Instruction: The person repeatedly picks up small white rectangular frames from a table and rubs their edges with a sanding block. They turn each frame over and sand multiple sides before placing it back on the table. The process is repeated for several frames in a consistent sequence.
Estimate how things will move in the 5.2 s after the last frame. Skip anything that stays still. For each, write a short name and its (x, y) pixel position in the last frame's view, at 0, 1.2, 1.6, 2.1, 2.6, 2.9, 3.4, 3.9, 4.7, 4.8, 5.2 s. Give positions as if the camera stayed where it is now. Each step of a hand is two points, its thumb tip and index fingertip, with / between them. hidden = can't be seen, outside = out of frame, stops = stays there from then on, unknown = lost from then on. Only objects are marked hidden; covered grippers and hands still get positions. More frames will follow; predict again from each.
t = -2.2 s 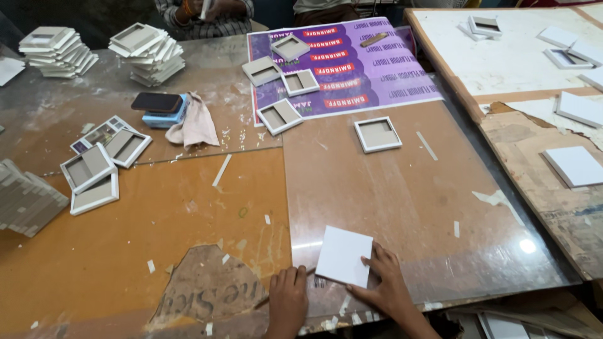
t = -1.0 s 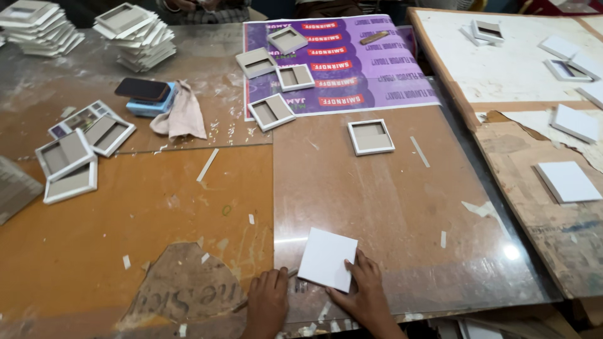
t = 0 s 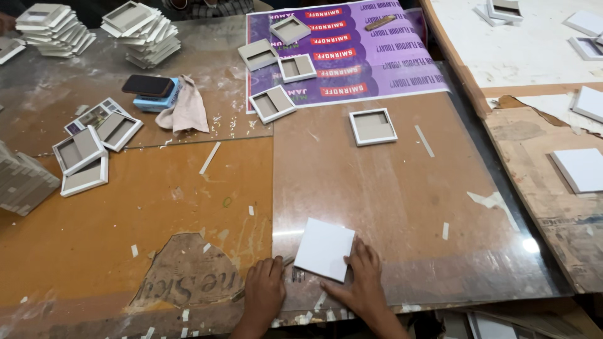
white square box frame with plain back: (325, 249) outside outside outside outside stops
white box frame with grey insert: (373, 127) (373, 127) (373, 127) (373, 127) (324, 219) (338, 275) (332, 261) (323, 246) (323, 261) stops
flat sanding stick: (265, 278) (262, 283) (262, 284) (263, 283) (262, 279) (299, 250) outside (310, 272) (321, 290) (325, 293) (302, 250)
left hand: (280, 274)/(280, 259) (280, 277)/(279, 263) (280, 278)/(280, 262) (279, 277)/(278, 262) (279, 269)/(278, 255) (305, 250)/(309, 233) outside/(356, 329) (311, 274)/(324, 253) (322, 299)/(337, 275) (320, 287)/(336, 268) (300, 252)/(312, 235)
right hand: (323, 287)/(349, 244) outside outside (353, 153)/(368, 132) (323, 237)/(323, 224) (346, 265)/(332, 257) (339, 258)/(324, 244) (322, 276)/(320, 269) (340, 295)/(329, 298) (342, 294)/(330, 292) (331, 299)/(322, 284)

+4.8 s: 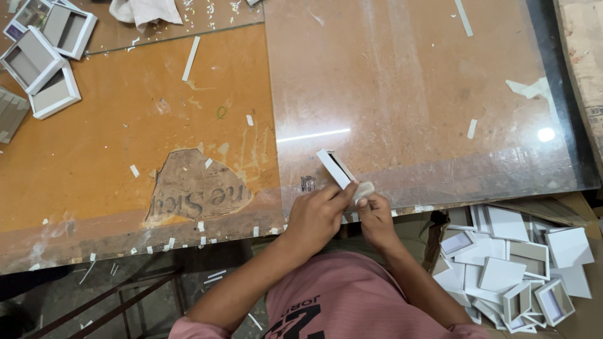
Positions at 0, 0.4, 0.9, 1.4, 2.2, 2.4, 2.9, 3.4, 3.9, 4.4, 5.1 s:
white box frame with grey insert: (338, 174) (337, 173) (343, 174) (341, 164) (354, 160) (350, 170) (351, 167) (352, 168) (345, 174) (351, 197) (366, 195)
flat sanding stick: (344, 202) (319, 163) (334, 187) (312, 180) (290, 167) (296, 174) (315, 174) (313, 167) (289, 150) (305, 180) (310, 222)
left hand: (339, 197)/(356, 178) (317, 164)/(329, 146) (329, 185)/(344, 167) (315, 186)/(327, 169) (291, 165)/(295, 157) (297, 168)/(299, 156) (321, 171)/(327, 165) (317, 173)/(325, 161) (291, 151)/(296, 143) (308, 172)/(308, 161) (326, 218)/(330, 215)
right hand: (360, 199)/(347, 197) (349, 205)/(340, 190) (359, 195)/(341, 187) (348, 201)/(340, 189) (335, 196)/(345, 167) (340, 194)/(340, 163) (343, 190)/(350, 176) (346, 188)/(353, 177) (344, 183)/(345, 178) (358, 229)/(369, 202) (342, 223)/(345, 190)

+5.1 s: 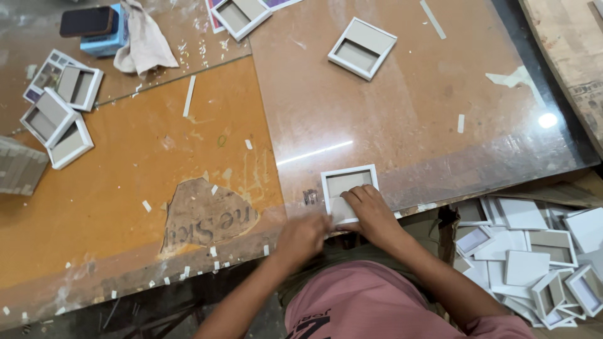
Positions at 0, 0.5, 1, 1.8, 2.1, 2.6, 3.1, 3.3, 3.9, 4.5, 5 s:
white box frame with grey insert: (351, 194) (350, 196) (359, 195) (412, 207) (531, 277) (481, 244) stops
white box frame with grey insert: (363, 48) (363, 48) (363, 48) (363, 48) (363, 48) (363, 48) (357, 169) (357, 170) (346, 181) (348, 187) (361, 201)
flat sanding stick: (311, 229) (305, 154) (287, 219) (328, 244) (318, 247) (299, 231) (300, 174) (308, 170) (290, 160) (302, 188) (298, 212)
left hand: (326, 224)/(330, 220) (326, 164)/(327, 156) (295, 221)/(305, 212) (333, 243)/(335, 232) (327, 229)/(326, 221) (297, 215)/(302, 217) (304, 170)/(309, 155) (317, 169)/(322, 155) (300, 155)/(303, 145) (310, 186)/(316, 175) (298, 214)/(306, 197)
right hand: (343, 226)/(342, 194) (363, 231)/(339, 206) (350, 213)/(352, 189) (418, 198)/(422, 189) (503, 238)/(516, 233) (324, 78)/(342, 59) (337, 204)/(340, 190) (335, 203)/(336, 192) (339, 210)/(344, 208) (335, 221)/(341, 187) (345, 223)/(358, 196)

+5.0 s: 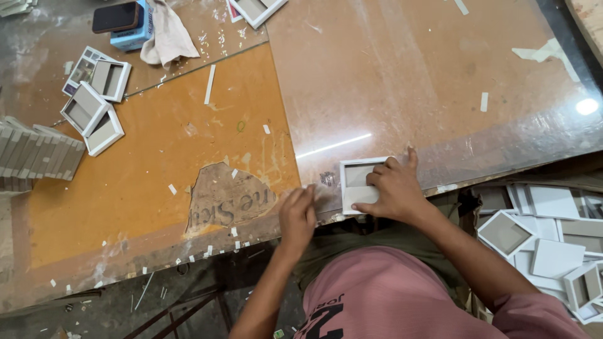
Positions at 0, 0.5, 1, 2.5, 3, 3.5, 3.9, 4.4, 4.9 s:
flat sanding stick: (309, 201) (323, 187) (321, 192) (360, 171) (313, 176) (315, 160) (315, 174) (316, 181) (316, 194)
left hand: (310, 202)/(317, 185) (335, 181)/(345, 170) (332, 197)/(341, 184) (364, 167)/(361, 156) (320, 169)/(324, 155) (330, 153)/(339, 140) (336, 171)/(350, 157) (341, 177)/(354, 163) (334, 190)/(349, 176)
right hand: (357, 209)/(371, 183) (356, 206)/(365, 187) (362, 195)/(363, 186) (367, 199)/(365, 191) (360, 196)/(365, 190) (363, 196)/(367, 190) (366, 197)/(368, 190) (363, 193)/(372, 190) (359, 192)/(371, 191)

